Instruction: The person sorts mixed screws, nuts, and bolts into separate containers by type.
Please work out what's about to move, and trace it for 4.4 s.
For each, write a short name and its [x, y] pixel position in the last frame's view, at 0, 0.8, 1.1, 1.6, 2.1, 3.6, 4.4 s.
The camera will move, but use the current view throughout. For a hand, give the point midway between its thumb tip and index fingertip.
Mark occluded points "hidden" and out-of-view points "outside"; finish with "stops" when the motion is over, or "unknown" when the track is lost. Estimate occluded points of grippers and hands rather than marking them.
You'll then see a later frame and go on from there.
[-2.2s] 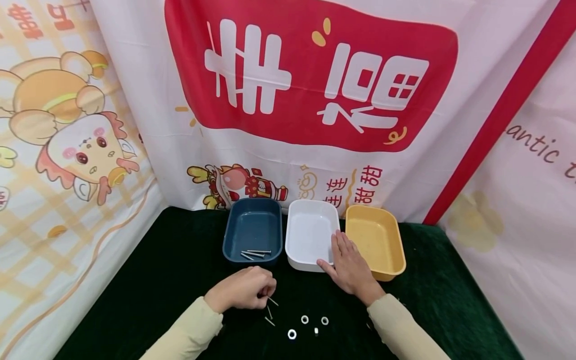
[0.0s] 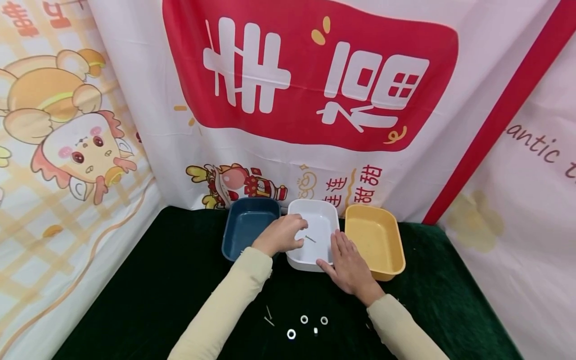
small thin screw: [269, 321] [269, 321] [269, 321] [269, 321] [269, 321] [269, 325] [273, 294]
left hand: [302, 235] [282, 261] [271, 282] [259, 311] [260, 323] [262, 324] [265, 295]

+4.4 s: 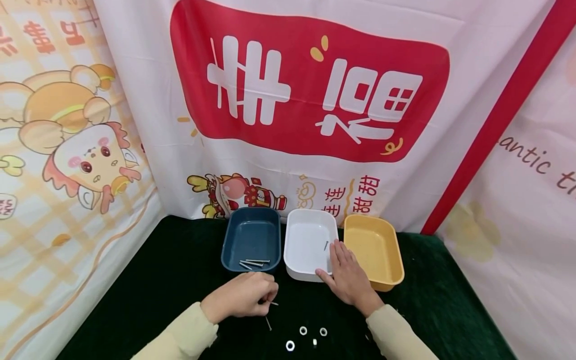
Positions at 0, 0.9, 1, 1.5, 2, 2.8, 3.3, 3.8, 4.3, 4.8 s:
small thin screw: [273, 303] [287, 261] [289, 257] [299, 249] [305, 245] [304, 259] stops
left hand: [264, 304] [280, 262] [282, 259] [291, 249] [297, 247] [288, 249] [276, 261] [273, 283] [269, 314] [263, 325]

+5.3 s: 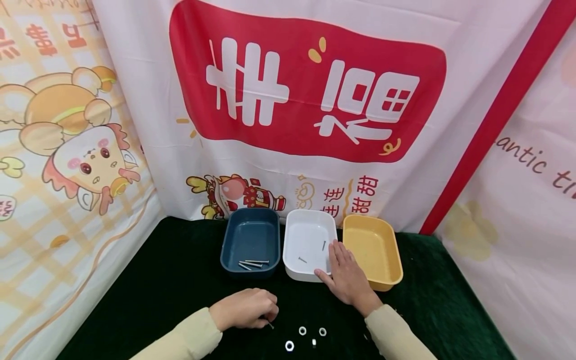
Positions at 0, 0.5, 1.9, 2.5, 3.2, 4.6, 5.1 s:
small thin screw: [269, 324] [271, 323] [291, 268] [298, 246] [304, 241] [305, 259] [305, 259]
left hand: [264, 324] [264, 322] [283, 269] [290, 248] [297, 242] [280, 273] [275, 314]

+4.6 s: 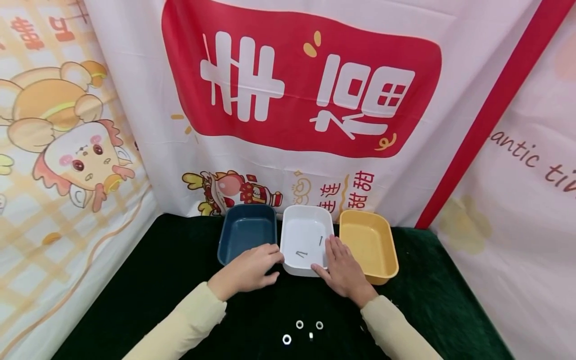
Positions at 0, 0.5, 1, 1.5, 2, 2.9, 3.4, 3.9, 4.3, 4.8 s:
silver hex nut: [286, 339] [286, 339] [286, 339] [286, 339] [287, 340] [291, 328] [296, 296] [309, 270] [321, 255] [333, 251]
left hand: [277, 269] [272, 309] [277, 335] [281, 340] [284, 343] [288, 332] [293, 298] [307, 272] [317, 258] [329, 253]
right hand: [315, 252] [325, 250] [362, 249] [370, 255] [371, 257] unknown

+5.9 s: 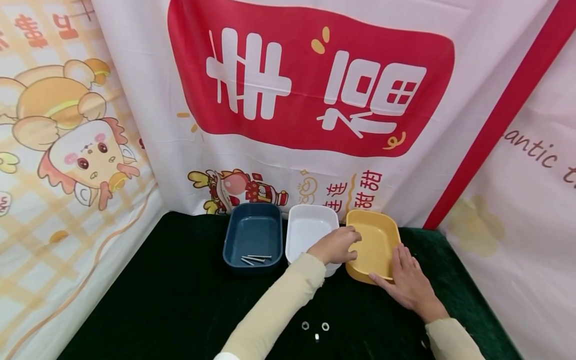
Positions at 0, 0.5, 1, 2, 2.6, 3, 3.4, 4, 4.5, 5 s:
silver hex nut: [305, 325] [305, 325] [305, 325] [305, 325] [305, 325] [306, 325] [307, 323] [311, 320] [318, 307] [332, 288]
left hand: [354, 246] [334, 245] [310, 274] [302, 321] [301, 326] [301, 327] [302, 326] [305, 321] [313, 308] [326, 291]

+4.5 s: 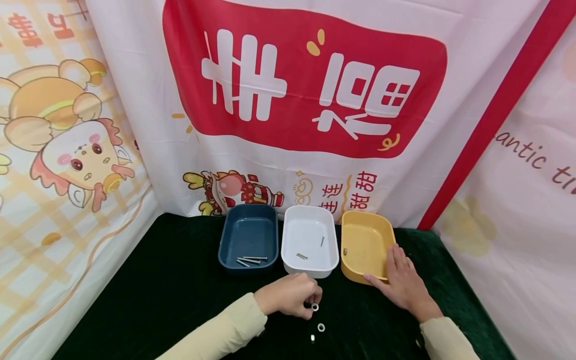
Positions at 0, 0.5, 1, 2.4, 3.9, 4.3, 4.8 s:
silver hex nut: [314, 307] [328, 289] [343, 272] hidden [345, 254] stops
left hand: [309, 308] [321, 291] [337, 274] [346, 249] [308, 324] [308, 337] [309, 342]

